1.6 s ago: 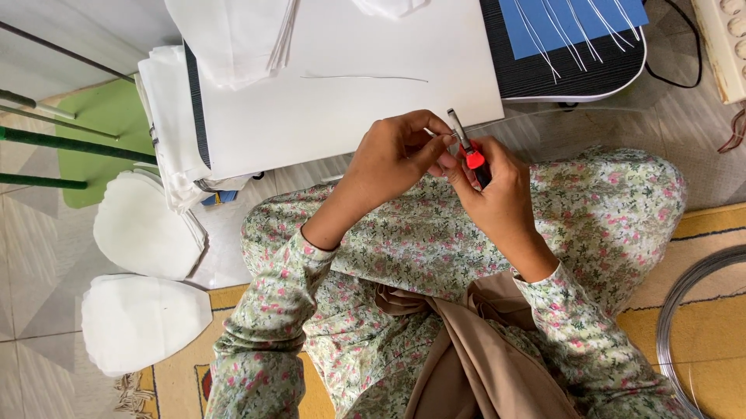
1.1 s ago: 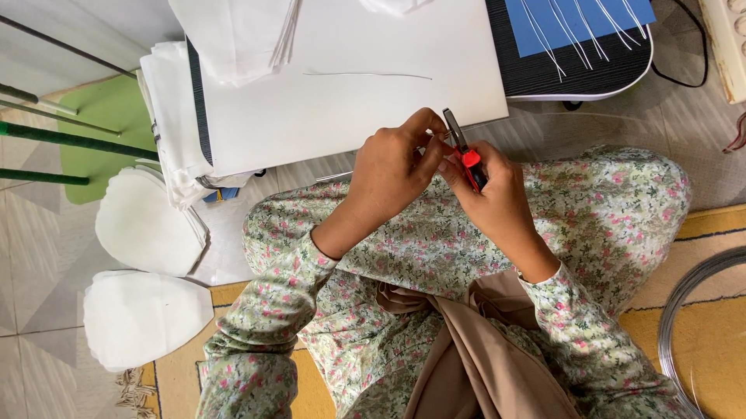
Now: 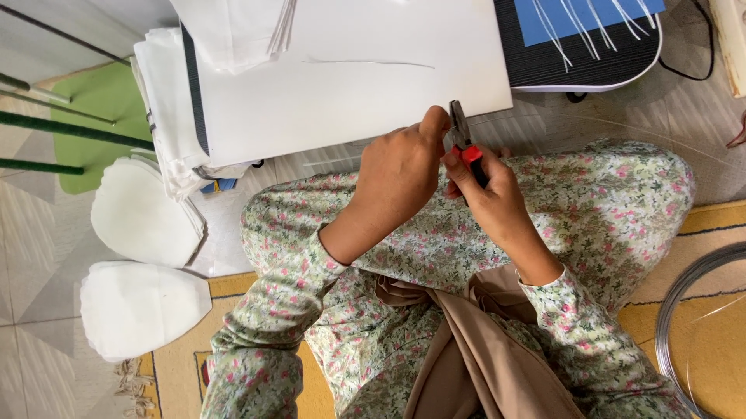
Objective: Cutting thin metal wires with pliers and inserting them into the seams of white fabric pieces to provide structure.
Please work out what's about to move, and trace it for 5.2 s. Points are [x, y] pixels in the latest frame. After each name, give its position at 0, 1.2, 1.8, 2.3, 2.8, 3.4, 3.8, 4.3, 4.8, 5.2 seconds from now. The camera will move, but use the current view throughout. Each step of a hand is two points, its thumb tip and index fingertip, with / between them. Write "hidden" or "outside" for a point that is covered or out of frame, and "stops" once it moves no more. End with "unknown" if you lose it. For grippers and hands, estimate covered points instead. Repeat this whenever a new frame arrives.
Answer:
right hand: [451, 158]/[452, 174] [454, 159]/[448, 165] [457, 159]/[449, 170] [450, 158]/[462, 160] stops

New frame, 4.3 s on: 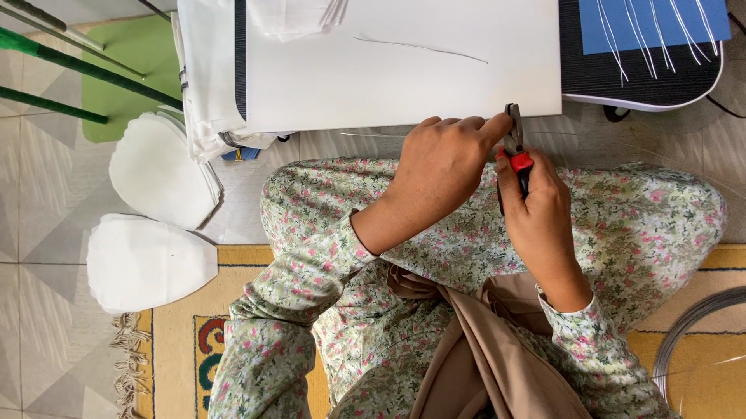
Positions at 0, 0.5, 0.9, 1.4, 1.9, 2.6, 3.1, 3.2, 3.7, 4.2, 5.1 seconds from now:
red and black pliers: [518, 156] [514, 158] [517, 158] [521, 157] [520, 157] [524, 159] [524, 161] [524, 161] [534, 117] [542, 145] [594, 190]
short white wire piece: [420, 135] [419, 140] [418, 139] [425, 143] [427, 145] [436, 140] [429, 131] [425, 132] [429, 49] [437, 27] [437, 27]
long thin metal wire: [502, 133] [500, 135] [501, 135] [509, 136] [510, 135] [513, 134] [507, 137] [507, 138] [513, 92] [528, 125] [576, 173]
left hand: [476, 142]/[504, 127] [480, 146]/[500, 121] [490, 139]/[497, 138] [500, 141]/[506, 135] [502, 138]/[511, 133] [512, 134]/[516, 133] [498, 144]/[497, 141] [485, 148]/[488, 143] [487, 76]/[492, 62] [512, 130]/[518, 128] [580, 263]/[532, 176]
right hand: [505, 154]/[508, 161] [500, 158]/[504, 163] [503, 161]/[507, 160] [506, 163]/[511, 164] [507, 163]/[514, 158] [510, 164]/[521, 158] [514, 164]/[522, 155] [514, 167]/[525, 156] [523, 125]/[530, 121] [526, 145]/[532, 137] [559, 174]/[563, 183]

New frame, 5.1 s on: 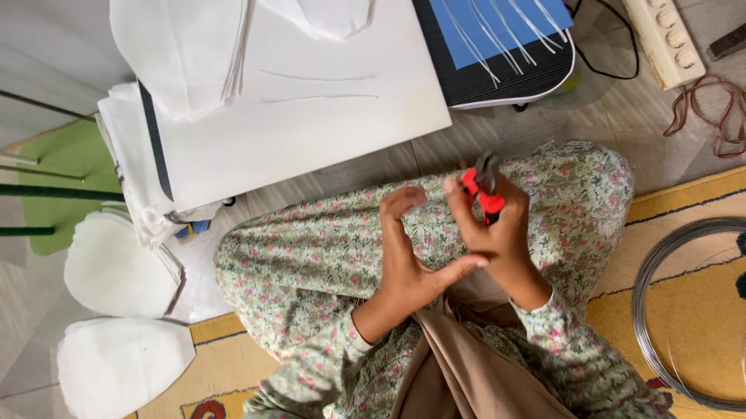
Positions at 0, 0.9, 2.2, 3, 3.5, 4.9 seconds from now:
red and black pliers: [483, 190] [451, 247] [457, 182] [445, 193] [455, 199] [477, 213]
long thin metal wire: [464, 178] [438, 239] [439, 166] [421, 174] [435, 182] [452, 200]
left hand: [480, 260]/[419, 194] [475, 259]/[439, 233] [421, 179]/[425, 174] [412, 177]/[418, 174] [412, 196]/[421, 190] [425, 219]/[432, 201]
right hand: [450, 183]/[457, 190] [422, 211]/[432, 217] [434, 185]/[447, 199] [425, 201]/[433, 186] [441, 202]/[431, 190] [458, 224]/[448, 213]

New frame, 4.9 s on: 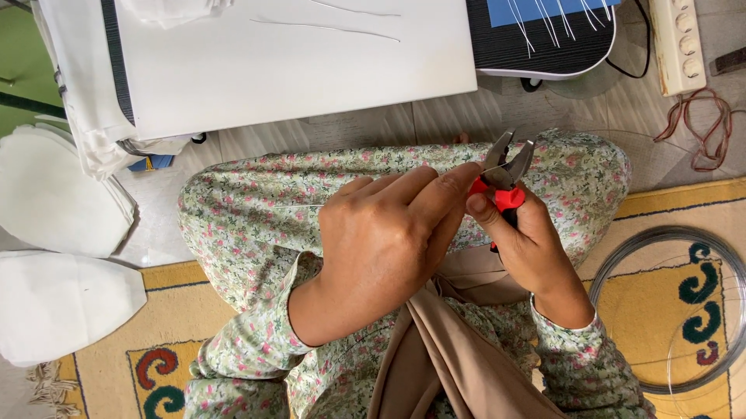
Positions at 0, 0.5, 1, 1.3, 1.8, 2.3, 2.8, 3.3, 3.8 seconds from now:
red and black pliers: [498, 190] [498, 194] [492, 191] [473, 172] [486, 152] [454, 204] [447, 210] [467, 146] [461, 151]
long thin metal wire: [484, 171] [484, 177] [477, 175] [457, 155] [466, 143] [436, 205] [429, 216] [445, 131] [443, 117]
left hand: [463, 187]/[475, 168] [463, 198]/[472, 174] [452, 195]/[464, 172] [433, 177]/[443, 156] [503, 232]/[429, 187] [493, 224]/[464, 174] [481, 215]/[454, 181] [439, 146]/[433, 111] [423, 116]/[434, 111]
right hand: [476, 199]/[464, 185] [475, 204]/[467, 196] [467, 194]/[462, 176] [440, 177]/[457, 196] [447, 138]/[449, 161] [432, 162]/[435, 174] [425, 182]/[431, 191] [441, 156]/[441, 170] [441, 157]/[430, 140]

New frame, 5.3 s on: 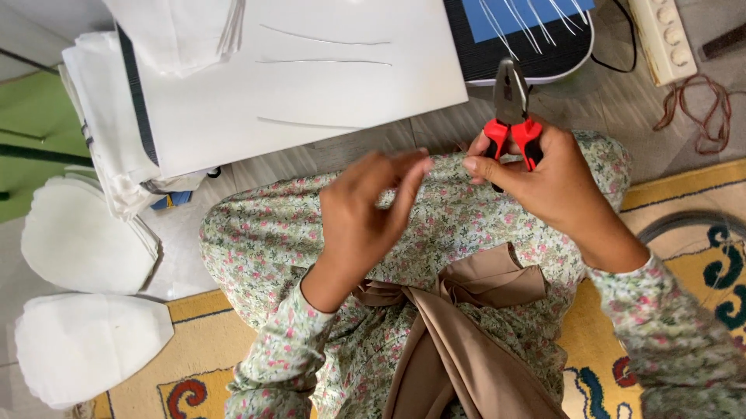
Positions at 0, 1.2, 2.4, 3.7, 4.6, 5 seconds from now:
red and black pliers: [512, 123] [497, 171] [503, 239] [498, 218] stops
long thin metal wire: [427, 157] [464, 215] [465, 190] [480, 197] [478, 192] [473, 190]
left hand: [428, 167]/[426, 161] [448, 217]/[458, 219] [451, 193]/[464, 201] [469, 200]/[475, 210] [467, 200]/[473, 204] [465, 198]/[471, 201]
right hand: [468, 162]/[477, 157] [492, 229]/[491, 209] [496, 260]/[478, 254] [484, 237]/[465, 225] [488, 232]/[480, 221] [485, 230]/[479, 217]

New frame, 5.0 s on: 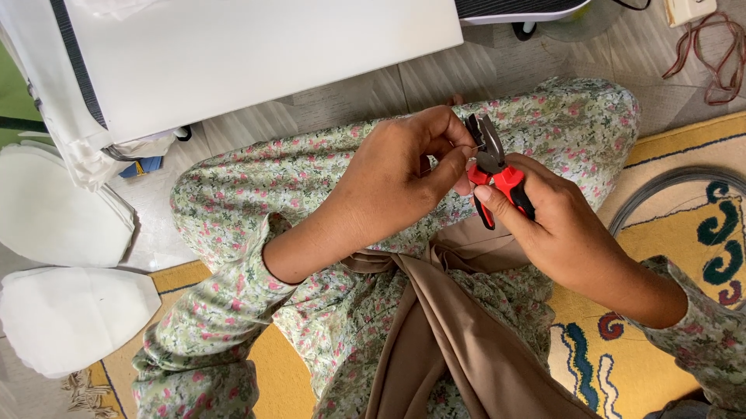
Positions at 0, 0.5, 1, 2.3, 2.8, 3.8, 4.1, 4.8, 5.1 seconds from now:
red and black pliers: [495, 173] [492, 174] [494, 167] [437, 144] [431, 144] [441, 130] [459, 166] outside outside
long thin metal wire: [471, 147] [470, 146] [468, 139] [421, 137] [412, 141] [410, 105] [403, 104] [392, 125] [400, 117]
left hand: [461, 156]/[468, 160] [458, 155]/[464, 160] [452, 148]/[459, 152] [467, 161]/[427, 137] [466, 150]/[424, 133] [378, 121]/[393, 115] [396, 108]/[383, 117] [380, 129]/[388, 129] [387, 121]/[399, 124]
right hand: [483, 193]/[476, 178] [480, 195]/[477, 184] [461, 180]/[477, 176] [408, 136]/[418, 144] [399, 153]/[410, 159] [430, 147]/[428, 151] [454, 184]/[476, 200] outside [434, 102]/[424, 81]

